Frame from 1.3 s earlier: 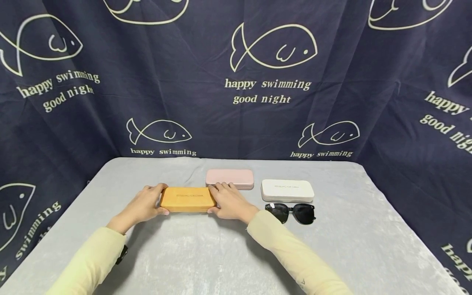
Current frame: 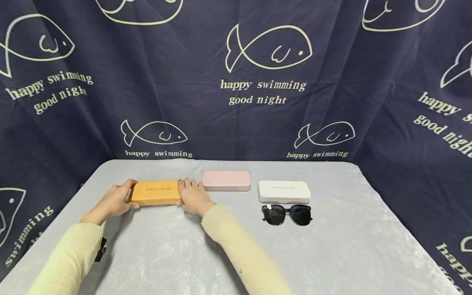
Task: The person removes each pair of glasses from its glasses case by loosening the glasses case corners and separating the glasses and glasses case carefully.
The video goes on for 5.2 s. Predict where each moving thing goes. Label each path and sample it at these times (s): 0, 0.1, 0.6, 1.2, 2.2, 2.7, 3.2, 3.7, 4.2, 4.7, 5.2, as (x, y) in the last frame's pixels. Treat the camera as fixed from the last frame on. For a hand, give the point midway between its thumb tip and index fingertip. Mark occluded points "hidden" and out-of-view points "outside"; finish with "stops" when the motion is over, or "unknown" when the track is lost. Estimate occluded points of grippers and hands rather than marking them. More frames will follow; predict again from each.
left hand: (142, 194) (141, 195) (141, 196) (143, 195) (181, 182) (198, 184) (206, 181) stops
right hand: (181, 192) (180, 193) (179, 192) (183, 190) (223, 174) (240, 176) (248, 180) stops

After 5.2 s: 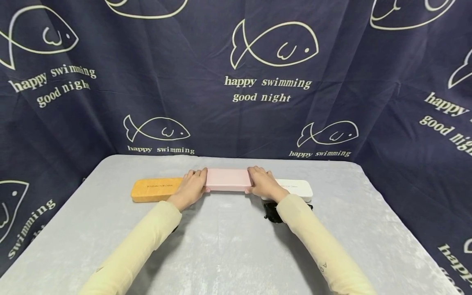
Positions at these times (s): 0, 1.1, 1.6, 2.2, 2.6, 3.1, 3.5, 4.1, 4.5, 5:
pink glasses case: (229, 179) (229, 196) (227, 204) (227, 207) stops
left hand: (212, 179) (210, 197) (208, 205) unknown
right hand: (251, 180) (252, 198) (252, 206) stops

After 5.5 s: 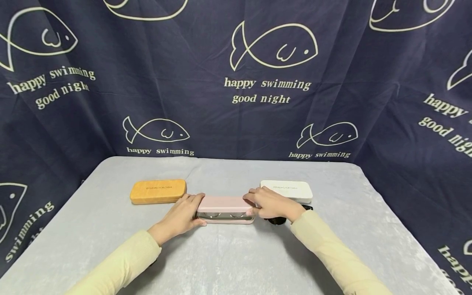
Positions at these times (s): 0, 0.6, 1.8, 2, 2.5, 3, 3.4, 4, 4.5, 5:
right hand: (251, 210) (250, 207) (249, 192) (249, 191) (250, 186) (250, 181) (245, 188) (236, 203) (232, 207) (231, 207)

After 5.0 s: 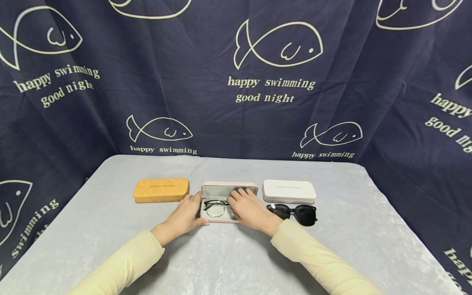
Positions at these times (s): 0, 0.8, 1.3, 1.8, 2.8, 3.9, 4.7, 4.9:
clear-lens eyeglasses: (227, 207) (226, 208) (226, 210) (227, 210) (228, 208) (256, 212) (281, 221) (285, 224)
right hand: (234, 207) (232, 208) (231, 207) (232, 208) (236, 206) (266, 210) (291, 221) (295, 223)

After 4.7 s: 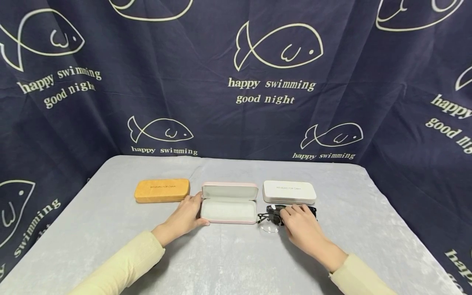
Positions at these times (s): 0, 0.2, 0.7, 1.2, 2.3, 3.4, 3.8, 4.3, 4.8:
clear-lens eyeglasses: (281, 222) (285, 225) (292, 233) (293, 236) stops
right hand: (291, 222) (295, 224) (302, 230) (303, 232) (293, 222) (268, 189) (257, 182) (250, 181) (248, 186)

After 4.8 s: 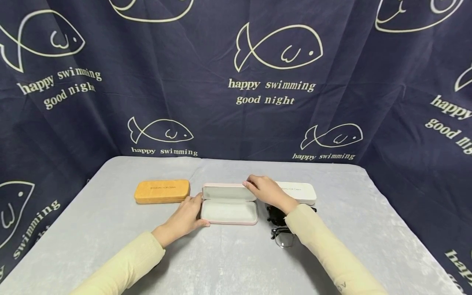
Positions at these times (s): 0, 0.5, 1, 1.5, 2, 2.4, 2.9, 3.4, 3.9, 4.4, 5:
right hand: (248, 186) (249, 184) (248, 184) (246, 192) (245, 197) (245, 201) (245, 206) (245, 216) (246, 214) (254, 212) (254, 213)

